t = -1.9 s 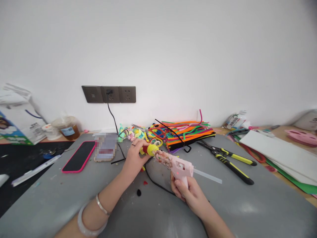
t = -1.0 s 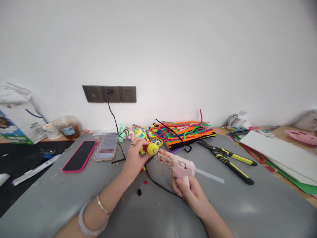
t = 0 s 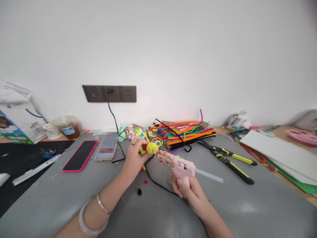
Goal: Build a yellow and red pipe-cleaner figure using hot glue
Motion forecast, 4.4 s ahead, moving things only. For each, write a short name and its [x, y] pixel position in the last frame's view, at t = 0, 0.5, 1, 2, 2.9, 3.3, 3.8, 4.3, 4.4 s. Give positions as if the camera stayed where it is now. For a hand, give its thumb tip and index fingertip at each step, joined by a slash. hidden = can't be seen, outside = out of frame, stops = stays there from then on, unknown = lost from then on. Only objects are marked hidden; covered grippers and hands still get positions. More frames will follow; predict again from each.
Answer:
pink hot glue gun: [180, 165] [182, 164] [181, 165] [183, 166] [185, 166] [186, 165] [189, 164] [186, 167] [186, 167]
right hand: [177, 177]/[179, 192] [179, 175]/[177, 187] [177, 177]/[180, 193] [184, 176]/[172, 180] [186, 174]/[173, 177] [185, 173]/[180, 187] [189, 173]/[173, 169] [186, 177]/[175, 181] [186, 177]/[175, 181]

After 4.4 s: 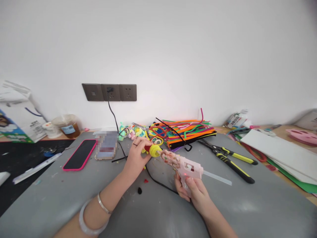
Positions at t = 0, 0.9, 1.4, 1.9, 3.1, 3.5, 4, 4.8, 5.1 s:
pink hot glue gun: [186, 167] [186, 167] [184, 167] [187, 166] [189, 165] [190, 165] [187, 153] [177, 146] [176, 146]
yellow and red pipe-cleaner figure: [153, 150] [153, 150] [152, 148] [152, 149] [152, 148] [152, 147] [172, 171] [173, 168] [172, 167]
left hand: [151, 150]/[152, 148] [151, 150]/[152, 147] [150, 149]/[151, 146] [150, 149]/[151, 147] [150, 149]/[150, 147] [152, 150]/[151, 146] [175, 179]/[179, 172] [175, 174]/[177, 173] [173, 172]/[179, 169]
right hand: [186, 176]/[176, 180] [184, 176]/[168, 168] [182, 176]/[183, 191] [185, 173]/[175, 177] [187, 174]/[175, 178] [187, 173]/[178, 180] [191, 157]/[173, 154] [202, 150]/[196, 152] [198, 153]/[194, 154]

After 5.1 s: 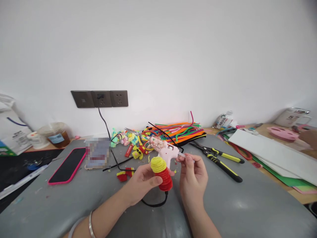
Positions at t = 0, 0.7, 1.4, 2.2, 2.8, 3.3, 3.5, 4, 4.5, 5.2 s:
pink hot glue gun: [166, 151] [158, 155] [155, 153] [162, 160] [166, 163] [171, 172] [171, 173] [170, 171] [161, 160] [160, 160]
yellow and red pipe-cleaner figure: [162, 173] [163, 179] [163, 176] [168, 186] [170, 191] [178, 204] [180, 206] [179, 203] [169, 186] [168, 185]
left hand: [162, 178]/[170, 174] [167, 189]/[169, 178] [166, 186]/[166, 170] [172, 200]/[172, 184] [175, 207]/[174, 194] [180, 223]/[179, 205] [182, 223]/[180, 208] [180, 220]/[181, 202] [176, 200]/[173, 186] [171, 197]/[172, 185]
right hand: [188, 156]/[185, 158] [179, 158]/[177, 169] [177, 157]/[168, 157] [182, 162]/[167, 156] [185, 164]/[168, 159] [189, 161]/[171, 164] [184, 161]/[169, 161] [184, 159]/[166, 159] [192, 156]/[176, 165] [182, 163]/[176, 186]

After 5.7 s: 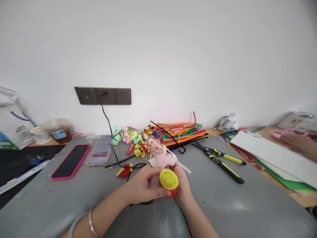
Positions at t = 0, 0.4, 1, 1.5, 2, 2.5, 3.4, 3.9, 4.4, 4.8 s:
pink hot glue gun: [162, 157] [164, 159] [183, 153] [172, 164] [171, 165] [170, 165] [172, 164] stops
yellow and red pipe-cleaner figure: [169, 182] [173, 188] [144, 146] [142, 147] [142, 147] [140, 146] [140, 145] [141, 146] stops
left hand: [174, 196]/[175, 182] [178, 207]/[180, 187] [145, 150]/[145, 143] [140, 150]/[143, 144] [140, 149]/[143, 143] [139, 148]/[141, 142] [138, 148]/[141, 142] [139, 148]/[141, 142] stops
right hand: [174, 164]/[164, 164] [168, 165]/[160, 162] [185, 154]/[180, 162] [171, 171]/[158, 175] [168, 170]/[158, 178] [166, 171]/[163, 182] [169, 170]/[158, 172] [171, 172]/[163, 182] [175, 171]/[162, 174] [172, 171]/[164, 181]

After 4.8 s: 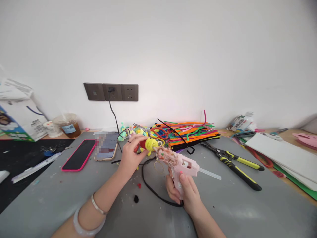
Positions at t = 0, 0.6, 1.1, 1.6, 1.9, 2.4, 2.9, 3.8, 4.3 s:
pink hot glue gun: [183, 164] [183, 164] [184, 165] [186, 164] [185, 166] [185, 165] [190, 162] [188, 157] [186, 154]
yellow and red pipe-cleaner figure: [149, 145] [147, 143] [147, 144] [147, 143] [147, 144] [147, 143] [145, 140] [159, 161] [161, 167]
left hand: [147, 146]/[149, 140] [146, 145]/[147, 138] [147, 145]/[148, 139] [146, 145]/[146, 139] [148, 146]/[148, 140] [148, 146]/[148, 139] [149, 145]/[145, 138] [163, 173]/[164, 163] [166, 181]/[166, 171]
right hand: [180, 172]/[171, 180] [178, 170]/[172, 182] [178, 171]/[167, 176] [181, 170]/[170, 175] [179, 172]/[172, 182] [180, 172]/[171, 180] [189, 168]/[174, 169] [191, 160]/[179, 176] [188, 157]/[182, 172]

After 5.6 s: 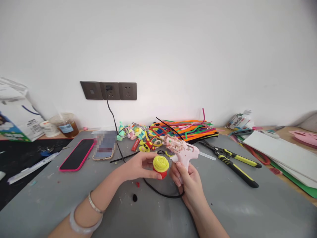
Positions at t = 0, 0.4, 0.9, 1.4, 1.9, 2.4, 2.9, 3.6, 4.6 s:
pink hot glue gun: [183, 151] [183, 152] [185, 153] [187, 154] [187, 154] [181, 161] [179, 161] [184, 159] [185, 154]
yellow and red pipe-cleaner figure: [160, 167] [161, 165] [161, 165] [160, 165] [146, 142] [147, 145] [146, 143] [145, 141] [147, 143]
left hand: [164, 181]/[164, 169] [164, 179]/[164, 168] [164, 178]/[163, 168] [163, 178]/[163, 169] [151, 148]/[148, 142] [150, 150]/[150, 143] [146, 147]/[147, 140] [148, 146]/[146, 139] [149, 148]/[148, 142]
right hand: [176, 160]/[179, 171] [175, 159]/[175, 171] [174, 159]/[180, 175] [176, 157]/[178, 173] [182, 158]/[171, 160] [174, 166]/[166, 172] [171, 167]/[173, 184] [178, 164]/[167, 167] [177, 160]/[174, 172]

